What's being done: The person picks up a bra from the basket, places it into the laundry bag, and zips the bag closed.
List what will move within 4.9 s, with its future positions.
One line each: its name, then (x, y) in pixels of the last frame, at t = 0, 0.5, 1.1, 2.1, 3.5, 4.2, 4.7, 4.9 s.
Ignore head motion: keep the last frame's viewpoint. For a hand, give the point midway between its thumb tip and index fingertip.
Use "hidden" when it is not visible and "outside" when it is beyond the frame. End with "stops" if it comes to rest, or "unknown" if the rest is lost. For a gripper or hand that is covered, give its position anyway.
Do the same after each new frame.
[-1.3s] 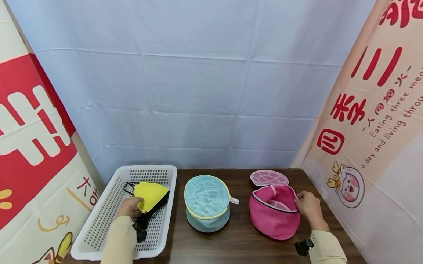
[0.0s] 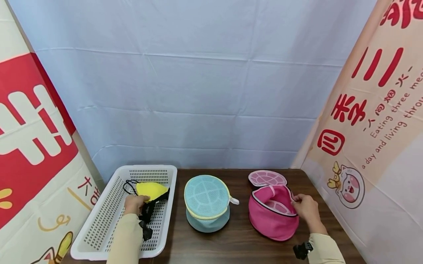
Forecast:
yellow bra with black straps: (151, 193) (151, 191) (151, 185) (157, 175) (179, 165) (196, 162) (209, 165) (215, 167)
left hand: (151, 199) (148, 199) (149, 192) (152, 181) (172, 172) (189, 173) (203, 174) (208, 176)

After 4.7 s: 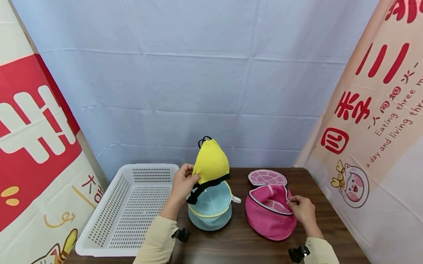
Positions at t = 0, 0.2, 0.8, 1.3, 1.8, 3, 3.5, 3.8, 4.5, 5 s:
yellow bra with black straps: (211, 164) (216, 165) (230, 164) (242, 161) (253, 163) (272, 162) (280, 160) (287, 157) (284, 164) (278, 174)
left hand: (204, 172) (209, 174) (224, 173) (235, 170) (244, 173) (264, 169) (273, 167) (278, 164) (278, 170) (271, 179)

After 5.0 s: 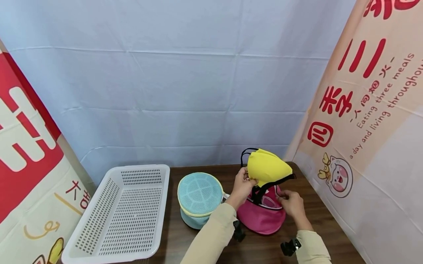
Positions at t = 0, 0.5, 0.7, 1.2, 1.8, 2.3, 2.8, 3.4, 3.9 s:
yellow bra with black straps: (268, 169) (260, 172) (260, 173) (258, 175) (259, 178) (268, 186) (268, 188) (266, 193) (265, 193)
left hand: (261, 175) (253, 178) (252, 178) (249, 178) (251, 179) (260, 185) (261, 185) (260, 190) (260, 191)

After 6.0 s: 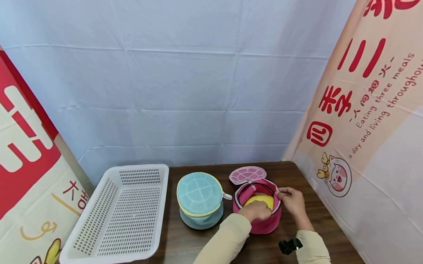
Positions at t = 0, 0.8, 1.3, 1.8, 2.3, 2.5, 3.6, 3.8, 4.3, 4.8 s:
left hand: (274, 211) (270, 206) (255, 198) (247, 198) (243, 204) (243, 203) (244, 192) stops
right hand: (282, 191) (282, 192) (281, 192) (282, 192) (281, 193) (281, 193) (286, 192) (285, 186) (280, 178) (274, 175)

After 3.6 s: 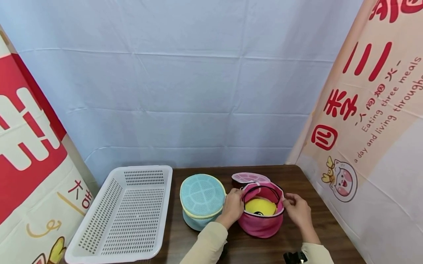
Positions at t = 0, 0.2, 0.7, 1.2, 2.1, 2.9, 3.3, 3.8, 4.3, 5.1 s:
right hand: (289, 196) (289, 190) (283, 181) (278, 178) unknown

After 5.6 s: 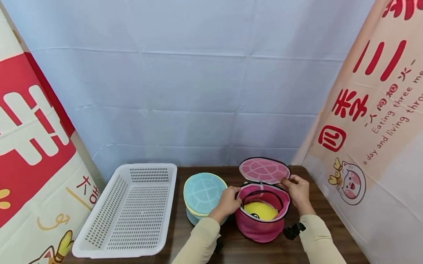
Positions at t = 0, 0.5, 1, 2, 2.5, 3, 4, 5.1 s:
left hand: (245, 193) (245, 193) (245, 193) (246, 193) (246, 193) (245, 194) (243, 192) (248, 181)
right hand: (287, 180) (287, 181) (286, 185) (289, 186) (286, 181) (277, 184) stops

